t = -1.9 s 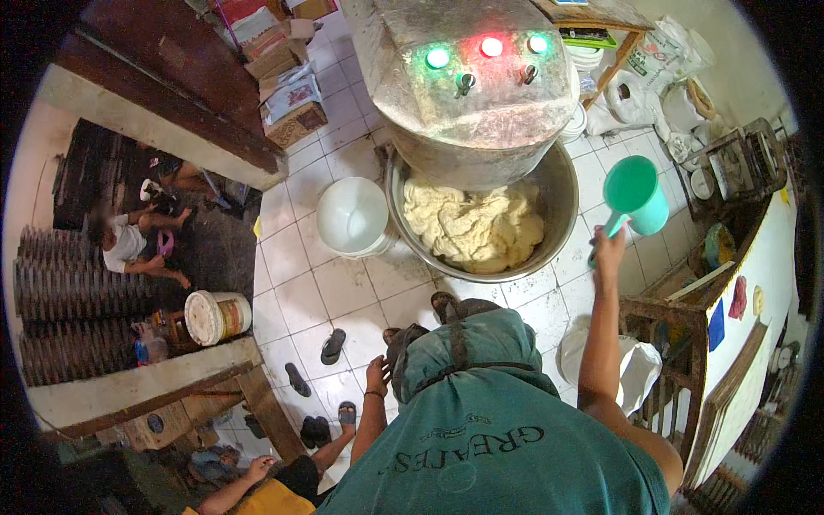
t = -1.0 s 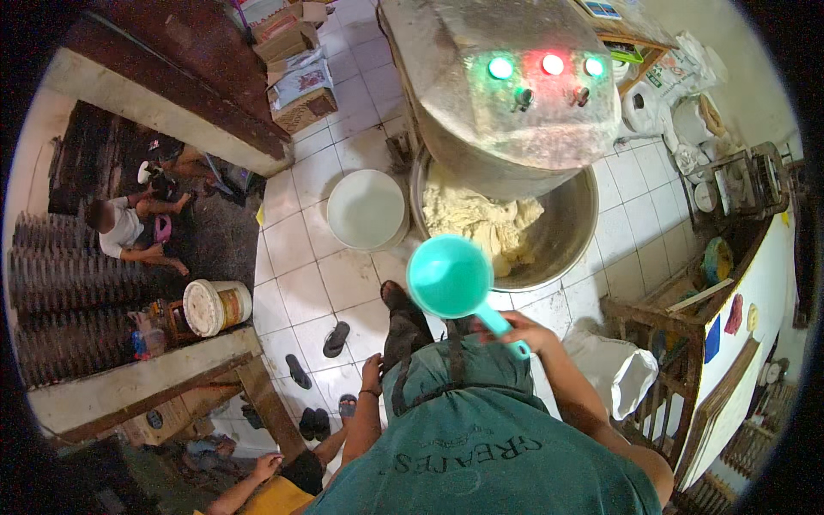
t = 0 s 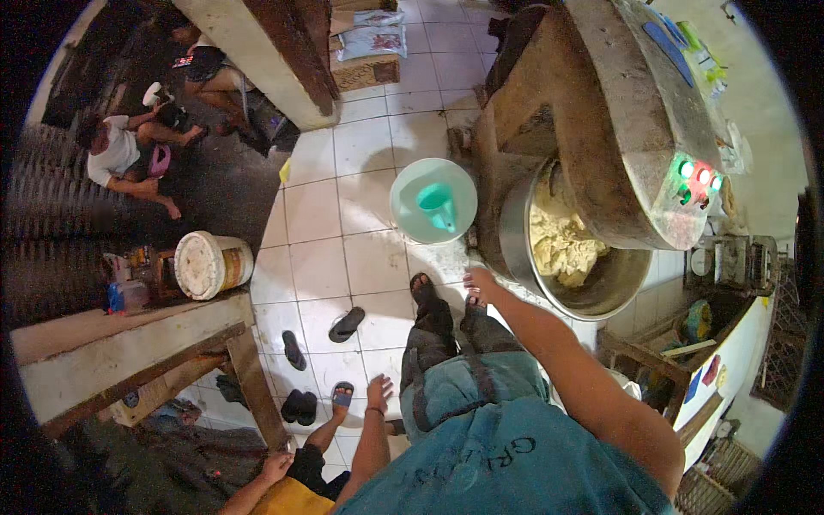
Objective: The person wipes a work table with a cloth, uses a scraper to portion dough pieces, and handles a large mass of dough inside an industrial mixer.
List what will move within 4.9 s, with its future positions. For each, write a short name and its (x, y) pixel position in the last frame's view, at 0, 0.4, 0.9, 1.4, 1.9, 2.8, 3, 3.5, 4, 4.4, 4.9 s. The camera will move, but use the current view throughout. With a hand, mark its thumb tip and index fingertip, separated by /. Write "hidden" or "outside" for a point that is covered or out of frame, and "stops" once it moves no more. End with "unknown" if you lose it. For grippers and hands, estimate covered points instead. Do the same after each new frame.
pink cloth: (711, 371) (711, 371) (711, 371) (711, 371) (711, 371) (717, 363) (732, 337) (729, 375) (696, 388) (740, 316) (682, 411)
left hand: (379, 376)/(382, 374) (369, 305)/(373, 304) (431, 323)/(428, 324) (555, 359)/(542, 344) (655, 320)/(653, 313) (712, 290)/(707, 286) (735, 315)/(733, 303) (748, 313)/(746, 305) (731, 252)/(732, 244) (789, 282)/(788, 279) (716, 378)/(719, 383)
right hand: (464, 269)/(464, 275) (470, 337)/(471, 338) (527, 334)/(521, 334) (531, 423)/(519, 427) (626, 396)/(621, 394) (714, 365)/(715, 366) (729, 341)/(727, 341) (724, 397)/(720, 393) (692, 392)/(690, 403) (737, 319)/(737, 316) (679, 408)/(672, 424)

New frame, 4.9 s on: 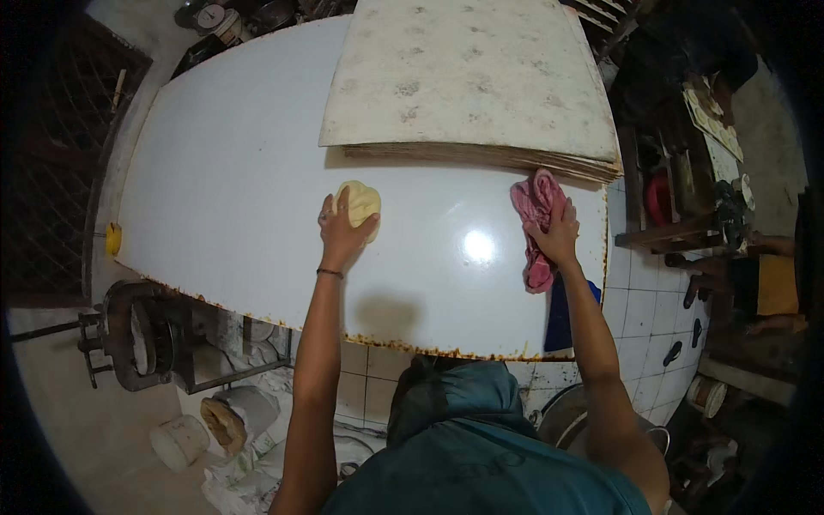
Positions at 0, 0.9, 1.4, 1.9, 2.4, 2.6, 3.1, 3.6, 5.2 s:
pink cloth: (538, 221) (229, 363) (467, 305) (254, 407) (465, 264) (341, 202) (194, 343) (313, 166) (347, 290)
main lump of yellow dough: (358, 209) (208, 479) (194, 443) (190, 438) (179, 363) (192, 376) (172, 399) (192, 398) (291, 319)
left hand: (372, 220)/(347, 190) (207, 486)/(191, 480) (190, 449)/(179, 442) (189, 443)/(176, 440) (187, 372)/(170, 363) (199, 387)/(182, 376) (177, 405)/(168, 404) (197, 399)/(190, 396) (288, 332)/(282, 309)
right hand: (532, 224)/(557, 199) (251, 362)/(242, 357) (484, 290)/(495, 266) (255, 398)/(253, 395) (474, 258)/(488, 237) (353, 230)/(357, 203) (196, 347)/(198, 346) (321, 157)/(332, 144) (350, 327)/(360, 310)

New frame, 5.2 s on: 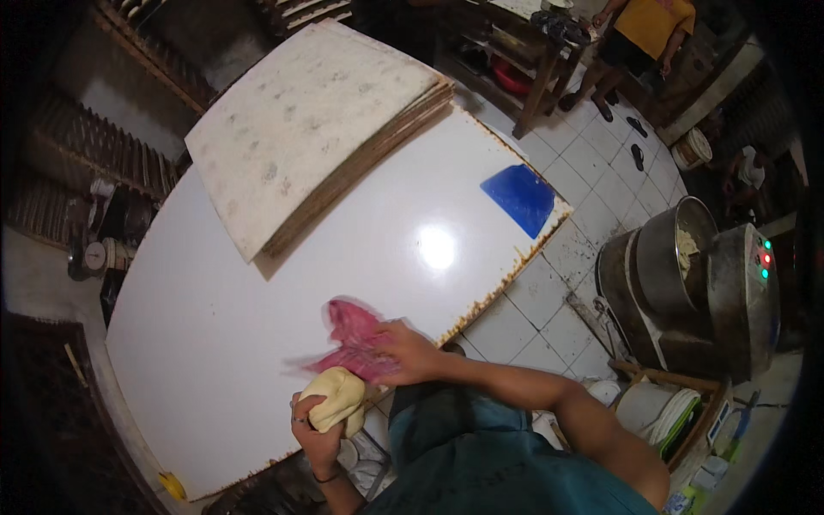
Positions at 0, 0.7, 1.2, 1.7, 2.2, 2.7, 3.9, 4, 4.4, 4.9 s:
pink cloth: (353, 342) (459, 149) (410, 202) (540, 99) (402, 210) (648, 316) (401, 230) (401, 230) (386, 222) (559, 163)
blue plastic dough scraper: (520, 198) (520, 198) (520, 198) (520, 198) (520, 198) (520, 198) (493, 154) (467, 156) (448, 152) (448, 152)
main lump of yellow dough: (335, 399) (322, 322) (411, 252) (422, 271) (371, 328) (326, 338) (395, 307) (406, 304) (387, 327) (387, 296)
left hand: (345, 413)/(323, 399) (332, 334)/(314, 320) (422, 270)/(394, 256) (435, 287)/(409, 271) (378, 341)/(360, 322) (327, 353)/(315, 330) (398, 322)/(373, 303) (410, 320)/(385, 300) (392, 344)/(368, 324) (394, 313)/(375, 293)
right hand: (387, 370)/(379, 351) (488, 145)/(489, 136) (426, 236)/(408, 228) (540, 106)/(539, 104) (426, 220)/(429, 211) (614, 317)/(639, 308) (517, 142)/(509, 145) (489, 136)/(486, 141) (383, 268)/(373, 242) (557, 166)/(559, 162)

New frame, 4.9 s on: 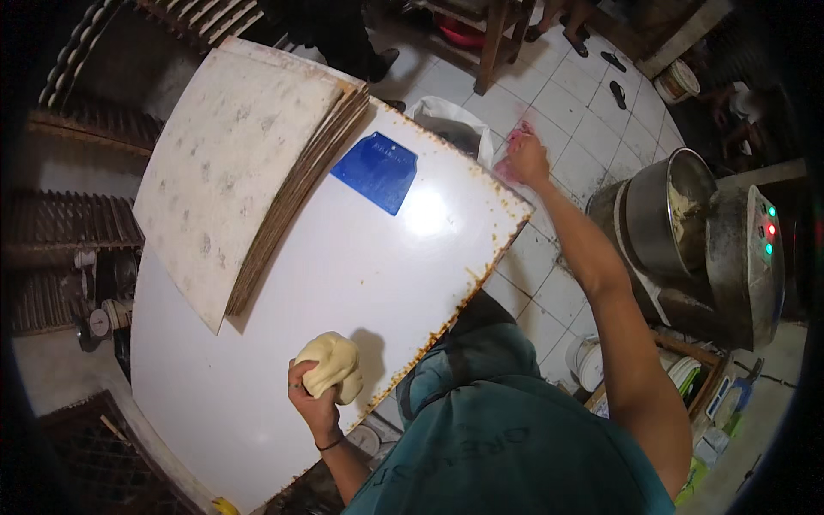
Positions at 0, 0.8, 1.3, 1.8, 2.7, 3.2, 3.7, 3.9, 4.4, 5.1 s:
pink cloth: (515, 152) (485, 150) (451, 223) (284, 353) (283, 369) stops
blue plastic dough scraper: (377, 171) (377, 171) (377, 171) (377, 171) (425, 131) (559, 123) (364, 317) (349, 319) (308, 323) (411, 294)
main lump of yellow dough: (330, 366) (365, 374) (353, 387) (308, 452) (365, 329) (353, 288) (344, 291) (348, 295) (331, 299) (337, 296)
left hand: (338, 382)/(317, 368) (368, 388)/(345, 375) (356, 403)/(336, 391) (320, 465)/(274, 449) (375, 342)/(348, 311) (350, 323)/(319, 307) (339, 303)/(332, 292) (338, 314)/(333, 305) (343, 337)/(337, 334) (320, 276)/(314, 277)
right hand: (514, 156)/(517, 148) (467, 173)/(469, 164) (453, 239)/(449, 228) (294, 359)/(286, 349) (450, 109)/(446, 111) (573, 133)/(564, 123) (381, 311)/(385, 290) (368, 320)/(369, 303) (330, 322)/(323, 313) (421, 288)/(423, 264)

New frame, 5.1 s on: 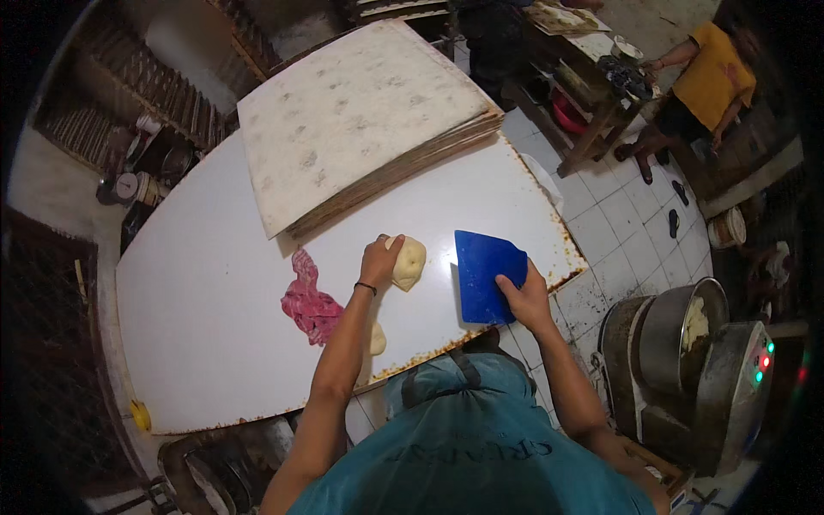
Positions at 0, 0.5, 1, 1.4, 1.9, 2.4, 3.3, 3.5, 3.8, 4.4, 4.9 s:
blue plastic dough scraper: (489, 276) (518, 267) (393, 257) (342, 216) (564, 280) (555, 274) (349, 230) (409, 206) (597, 263) (537, 281) (425, 232)
main lump of yellow dough: (407, 261) (462, 249) (434, 257) (424, 269) (449, 256) (438, 257) (417, 242) (431, 247) (452, 254) (478, 265) (476, 259)
small dough piece: hidden hidden hidden (389, 290) (358, 290) stops
left hand: (402, 238)/(391, 239) (449, 241)/(441, 247) (423, 287)/(421, 291) (392, 289)/(377, 270) (468, 255)/(459, 241) (423, 258)/(413, 262) (410, 314)/(397, 294) (397, 281)/(379, 257) (467, 265)/(455, 253) (467, 265)/(458, 271) (461, 288)/(456, 279)
right hand: (499, 275)/(506, 258) (520, 280)/(530, 273) (430, 276)/(435, 268) (375, 225)/(377, 211) (573, 286)/(579, 273) (564, 286)/(571, 277) (380, 239)/(376, 228) (428, 210)/(431, 194) (600, 268)/(603, 258) (547, 290)/(554, 282) (449, 242)/(452, 232)

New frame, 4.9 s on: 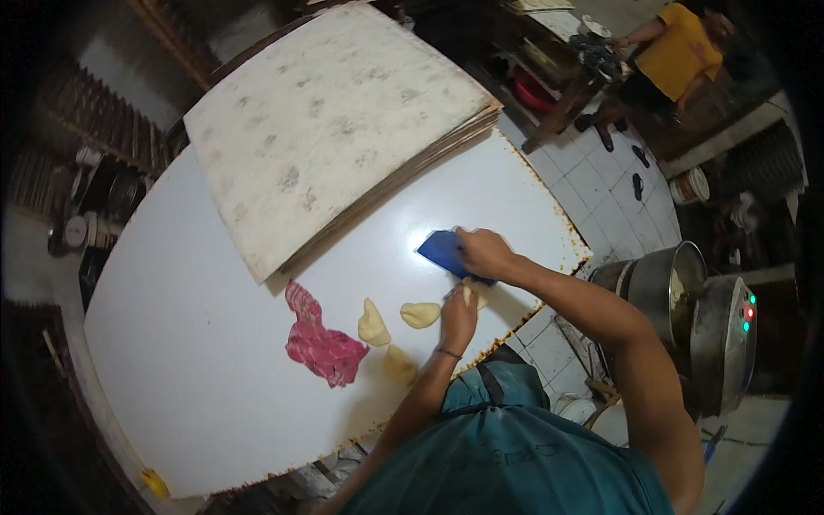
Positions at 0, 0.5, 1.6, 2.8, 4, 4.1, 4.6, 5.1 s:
blue plastic dough scraper: (445, 252) (555, 233) (491, 262) (606, 335) (592, 302) (583, 305) (526, 310) (464, 239)
main lump of yellow dough: (487, 265) (488, 260) (488, 253) (472, 198) stops
small dough piece: (399, 364) (399, 364) (399, 364) (399, 364) (398, 364) (420, 355) (465, 333) (465, 333)
small dough piece: (420, 314) (420, 314) (420, 314) (399, 308) (432, 277) stops
small dough piece: (470, 296) (442, 293) (442, 293) (436, 279) (505, 271) stops
small dough piece: hidden hidden (474, 262) (408, 247) stops
left hand: (473, 295)/(465, 286) (469, 252)/(455, 224) (480, 268)/(471, 266) (448, 286)/(430, 268) (404, 372)/(385, 361) (441, 373)/(431, 361) (424, 307)/(414, 289) (413, 296)/(401, 274)
right hand: (461, 253)/(461, 241) (570, 231)/(574, 215) (512, 274)/(512, 264) (620, 336)/(624, 329) (611, 306)/(615, 297) (603, 305)/(608, 297) (550, 313)/(546, 303) (481, 259)/(482, 247)

